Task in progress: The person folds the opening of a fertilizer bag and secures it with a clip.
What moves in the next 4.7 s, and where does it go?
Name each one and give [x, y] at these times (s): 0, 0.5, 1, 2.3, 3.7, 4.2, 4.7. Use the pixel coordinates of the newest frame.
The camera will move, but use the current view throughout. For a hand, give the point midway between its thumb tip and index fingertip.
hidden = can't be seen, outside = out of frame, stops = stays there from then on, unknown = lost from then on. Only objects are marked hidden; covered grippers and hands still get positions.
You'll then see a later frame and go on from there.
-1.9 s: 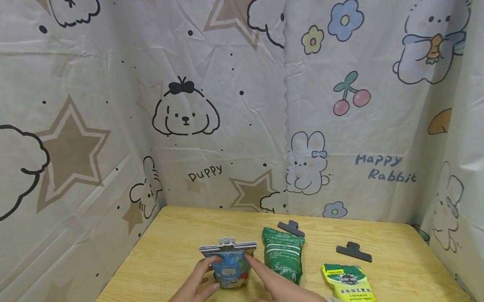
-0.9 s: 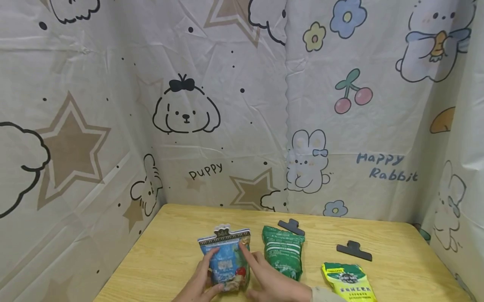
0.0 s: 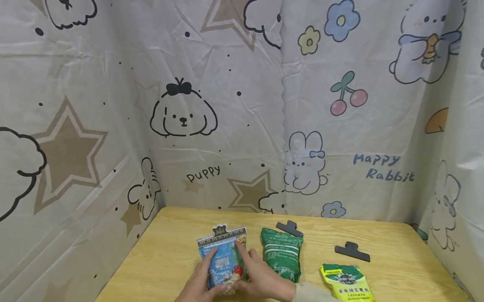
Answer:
blue bag with piano clip: [225, 262] [225, 260] [225, 259] [225, 251] stops
left hand: [219, 259] [220, 258] [220, 255] [219, 245] [216, 236] stops
right hand: [229, 257] [228, 256] [228, 254] [227, 244] [226, 235] stops

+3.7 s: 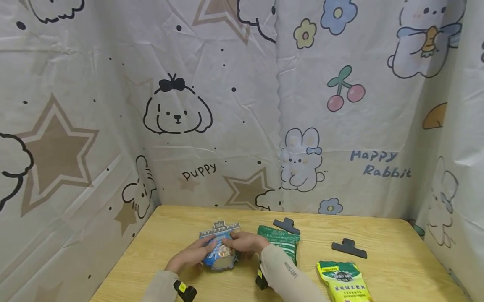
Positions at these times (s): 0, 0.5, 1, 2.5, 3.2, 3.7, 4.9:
dark green fertilizer bag: [281, 247] [281, 247] [281, 247] [281, 247] [281, 247] [281, 247] [277, 257]
left hand: [213, 235] [213, 234] [212, 232] [206, 214] [251, 209] [257, 220] [257, 227]
right hand: [222, 233] [221, 235] [222, 232] [235, 206] [283, 198] [295, 220] [287, 232]

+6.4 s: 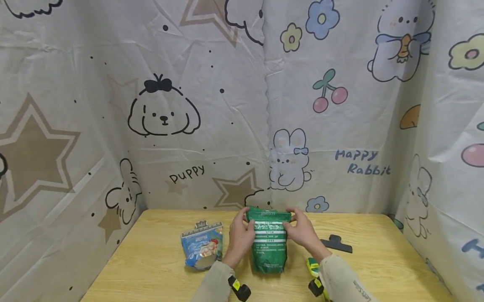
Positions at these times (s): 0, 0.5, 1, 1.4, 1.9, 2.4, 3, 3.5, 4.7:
left hand: [246, 211] [246, 208] [245, 212] [245, 216] [245, 219] [246, 221] [246, 222] [247, 222] [260, 224]
right hand: [279, 214] [277, 210] [274, 213] [273, 216] [271, 221] [270, 224] [276, 223] [272, 222] [266, 225]

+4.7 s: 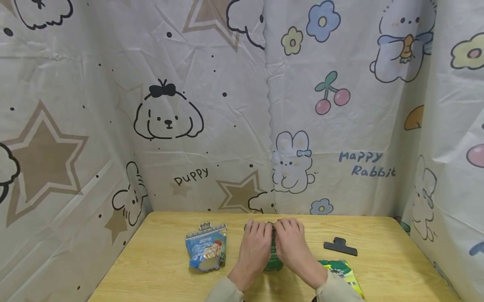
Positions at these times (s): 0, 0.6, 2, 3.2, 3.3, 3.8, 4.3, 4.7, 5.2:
left hand: [263, 226] [262, 229] [247, 233] [248, 232] [247, 233] [243, 236] [248, 232] [274, 229] [286, 233]
right hand: [269, 227] [270, 230] [278, 234] [283, 235] [283, 236] [283, 235] [285, 235] stops

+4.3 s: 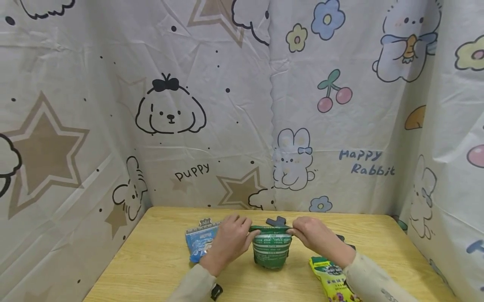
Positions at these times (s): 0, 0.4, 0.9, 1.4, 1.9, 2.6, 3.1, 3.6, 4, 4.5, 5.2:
left hand: [249, 227] [275, 225] [287, 228] [283, 229] [271, 228] [255, 227] [246, 226] [246, 228] [248, 225] [255, 226] [254, 226]
right hand: [286, 230] [288, 231] [288, 231] [289, 233] [290, 234] [289, 233] [289, 234] [289, 234] [290, 235] [294, 219] [281, 205]

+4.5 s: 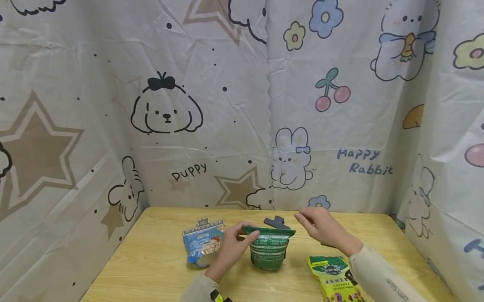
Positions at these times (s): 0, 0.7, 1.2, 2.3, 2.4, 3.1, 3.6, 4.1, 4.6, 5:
black bag clip: [277, 223] [277, 223] [277, 222] [285, 214] [287, 208] [279, 199] [270, 215] [269, 223] stops
right hand: [292, 219] [279, 204] [275, 212] [279, 208] [280, 200] [270, 196] [263, 212] [260, 220] [259, 222] [258, 223]

